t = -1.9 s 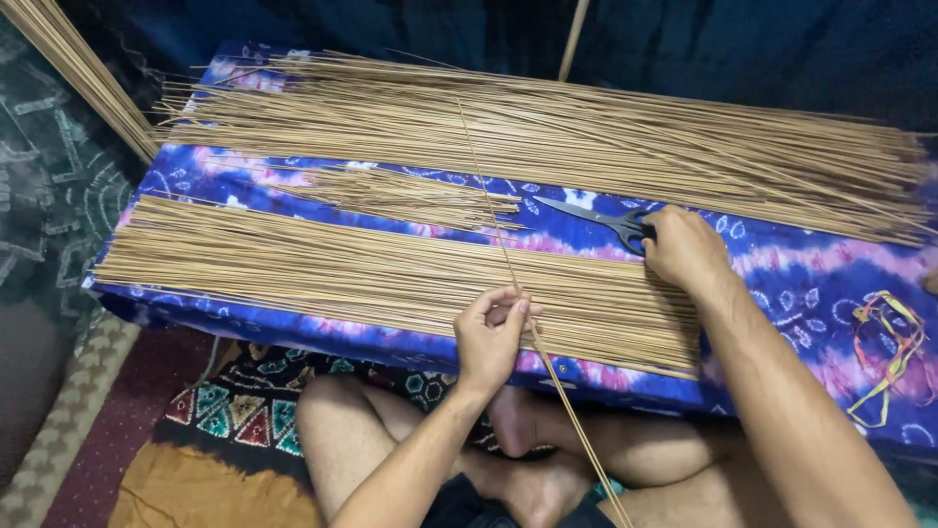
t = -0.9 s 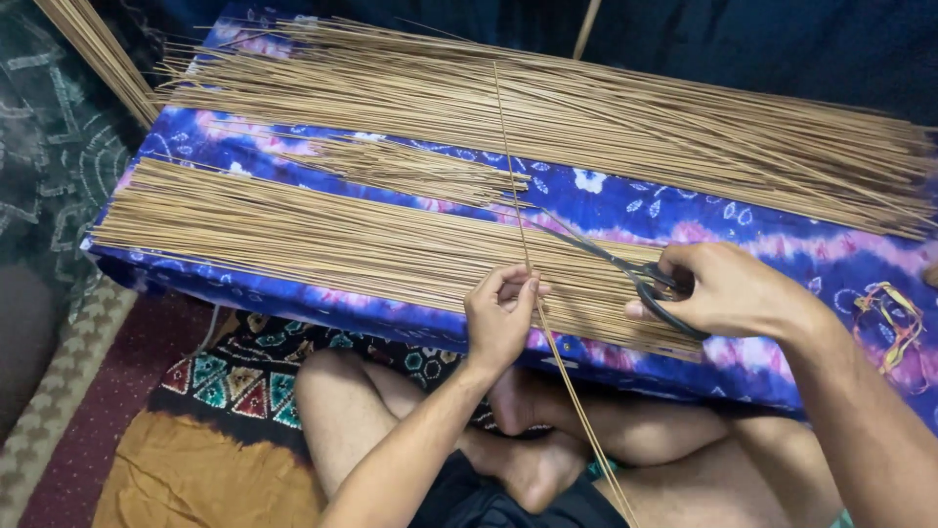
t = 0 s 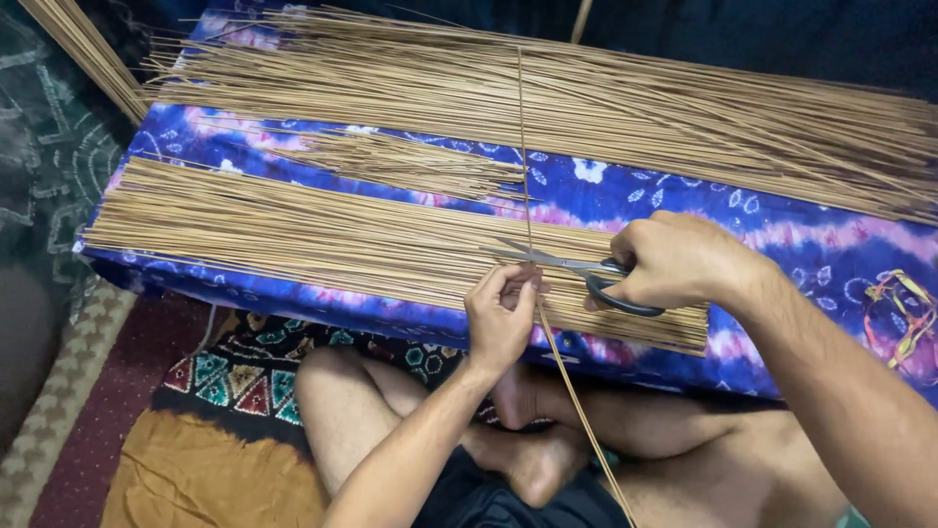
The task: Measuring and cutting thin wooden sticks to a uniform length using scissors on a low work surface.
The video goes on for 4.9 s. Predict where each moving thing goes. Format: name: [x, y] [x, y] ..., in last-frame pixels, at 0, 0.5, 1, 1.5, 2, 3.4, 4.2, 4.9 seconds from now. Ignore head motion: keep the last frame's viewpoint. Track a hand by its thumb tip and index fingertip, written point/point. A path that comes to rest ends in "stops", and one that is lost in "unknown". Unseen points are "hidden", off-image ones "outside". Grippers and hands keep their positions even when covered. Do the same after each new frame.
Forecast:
black-handled scissors: [589, 270] [590, 271] [656, 198] stops
thin wooden stick: [544, 320] [570, 396] [570, 394] [573, 387] [592, 335] [737, 337] [572, 320] [356, 277]
left hand: [536, 283]/[535, 275] [534, 280]/[537, 272] [535, 281]/[533, 268] [531, 279]/[525, 266] [487, 220]/[472, 213] [510, 293]/[507, 292] [560, 316]/[559, 316] [542, 307]/[540, 305]
right hand: [599, 306]/[646, 291] [603, 302]/[645, 287] [681, 222]/[698, 220] [702, 213]/[687, 191] [578, 308]/[566, 332] [630, 317]/[627, 321] [604, 328]/[605, 335] [614, 327]/[611, 330]

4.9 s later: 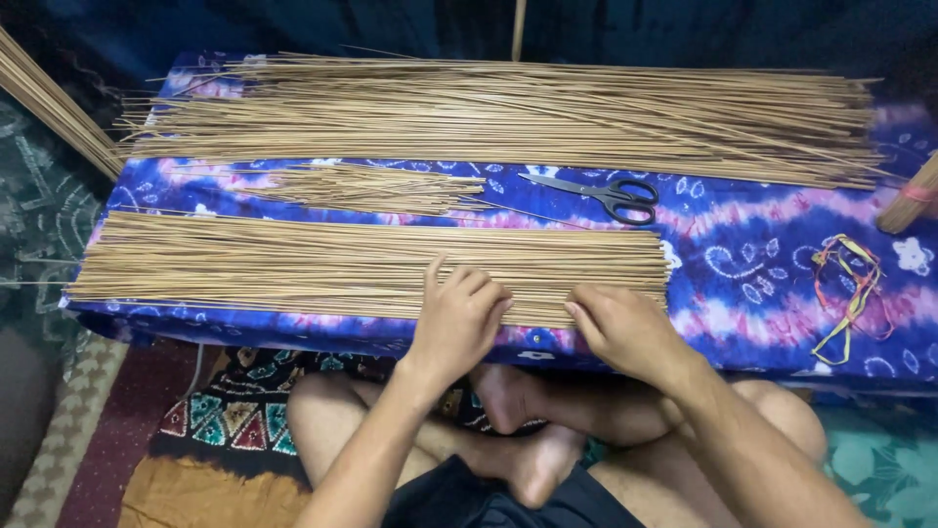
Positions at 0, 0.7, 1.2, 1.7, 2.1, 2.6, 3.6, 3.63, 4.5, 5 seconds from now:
thin wooden stick: [330, 292] [379, 263] [389, 254] [390, 251] [388, 251] [388, 249] [382, 250] [382, 250] hidden hidden
left hand: [508, 300]/[506, 298] [537, 264]/[532, 261] [568, 257]/[565, 256] [561, 262]/[555, 260] [562, 265]/[557, 258] [534, 262]/[532, 246] [495, 256]/[497, 248] [496, 258]/[497, 248] [515, 279]/[500, 239] [515, 281]/[497, 238]
right hand: [577, 310]/[576, 314] [677, 272]/[662, 257] [691, 277]/[684, 263] [671, 270]/[671, 258] [668, 271]/[672, 259] [671, 271]/[673, 258] [668, 271]/[669, 257] [668, 271]/[669, 256] [629, 299]/[677, 245] [623, 284]/[669, 240]

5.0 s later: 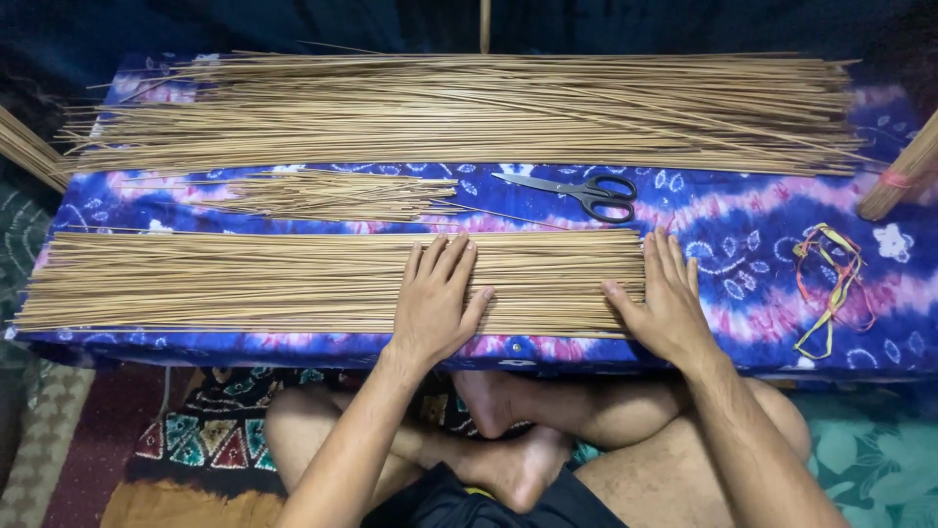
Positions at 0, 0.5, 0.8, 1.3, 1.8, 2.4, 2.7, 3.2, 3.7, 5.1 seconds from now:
thin wooden stick: hidden hidden hidden hidden hidden [498, 106] [509, 106] [507, 209] [492, 274] [302, 299]
left hand: [492, 290]/[473, 245] [494, 289]/[474, 246] [493, 291]/[473, 247] [470, 222]/[459, 194] [449, 143]/[446, 132] [457, 140]/[454, 134] [464, 149]/[463, 141] [483, 221]/[485, 192] [416, 282]/[425, 279] [485, 293]/[485, 294]
right hand: [604, 287]/[649, 239] [605, 277]/[645, 236] [611, 267]/[644, 229] [616, 240]/[640, 209] [573, 174]/[576, 156] [553, 113]/[557, 112] [564, 111]/[566, 107] [543, 208]/[542, 204] [587, 278]/[589, 272] [580, 303]/[577, 293]

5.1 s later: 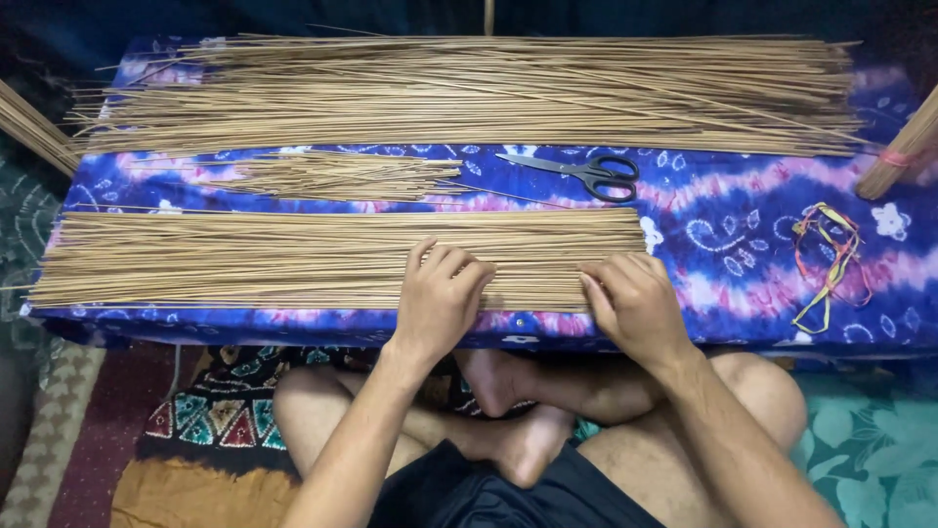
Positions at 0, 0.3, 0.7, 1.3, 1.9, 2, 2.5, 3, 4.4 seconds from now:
thin wooden stick: [315, 276] [316, 272] [329, 252] [349, 235] [347, 235] [347, 235] [333, 246] [316, 273] [321, 319]
left hand: [492, 270]/[492, 271] [505, 258]/[505, 259] [517, 248]/[517, 250] [519, 233]/[518, 241] [514, 231]/[512, 236] [515, 232]/[514, 235] [515, 240]/[512, 232] [502, 252]/[506, 252] [497, 287]/[508, 288]
right hand: [584, 281]/[581, 271] [620, 265]/[616, 255] [642, 253]/[642, 241] [653, 243]/[647, 231] [644, 239]/[640, 230] [643, 239]/[639, 230] [651, 239]/[647, 234] [668, 243]/[667, 230] [639, 269]/[667, 240]

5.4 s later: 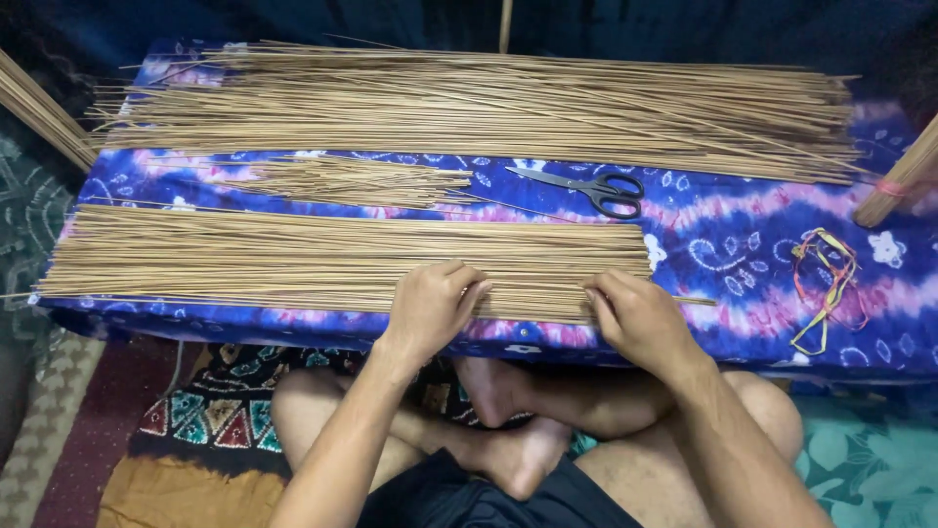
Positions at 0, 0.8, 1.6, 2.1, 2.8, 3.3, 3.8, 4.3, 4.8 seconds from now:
thin wooden stick: [359, 292] [492, 286] [588, 315] [648, 311] [646, 323] [652, 349] [683, 348] [644, 347] [557, 330]
left hand: [480, 285]/[479, 285] [501, 288]/[498, 277] [523, 305]/[522, 290] [486, 292]/[486, 280] [498, 293]/[499, 281] [523, 314]/[522, 297] [457, 274]/[462, 261] [493, 291]/[503, 285] [473, 258]/[469, 248]
right hand: [594, 297]/[589, 294] [573, 300]/[565, 296] [545, 320]/[540, 316] [597, 311]/[587, 304] [589, 319]/[572, 305] [571, 337]/[544, 318] [604, 326]/[589, 322] [596, 326]/[577, 324] [566, 338]/[542, 324]

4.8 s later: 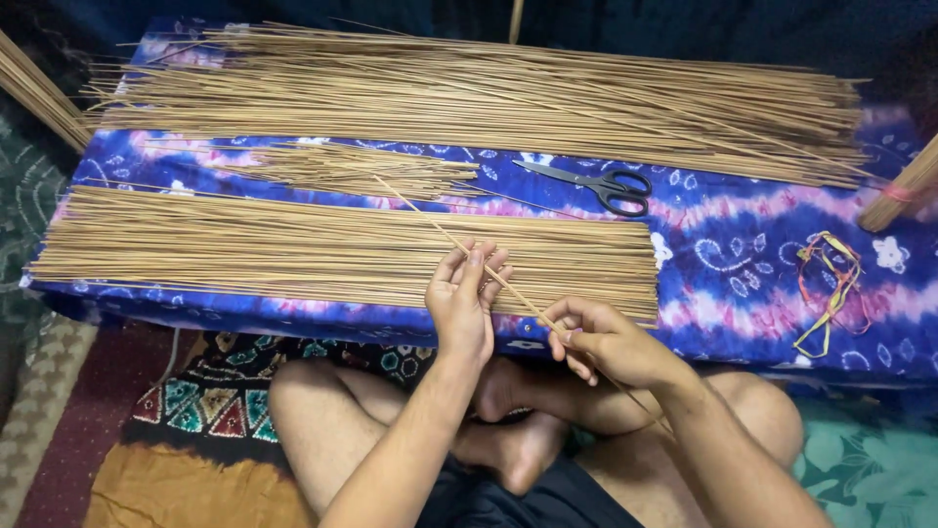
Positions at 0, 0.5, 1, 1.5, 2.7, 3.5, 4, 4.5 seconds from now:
black-handled scissors: [595, 183] [595, 183] [591, 178] [586, 189] [515, 238] [526, 240] [535, 226] [589, 181]
thin wooden stick: [557, 330] [539, 338] [536, 331] [538, 335] [531, 336] [527, 342] [544, 371] [542, 367]
left hand: [474, 255]/[470, 244] [472, 257]/[460, 244] [478, 259]/[466, 249] [484, 263]/[477, 254] [487, 261]/[485, 256] stops
right hand: [566, 338]/[542, 323] [592, 273]/[589, 253] [626, 201]/[624, 183] [628, 211]/[632, 201] [550, 268]/[572, 257] [545, 274]/[583, 246] [549, 254]/[573, 239] [620, 202]/[633, 190]

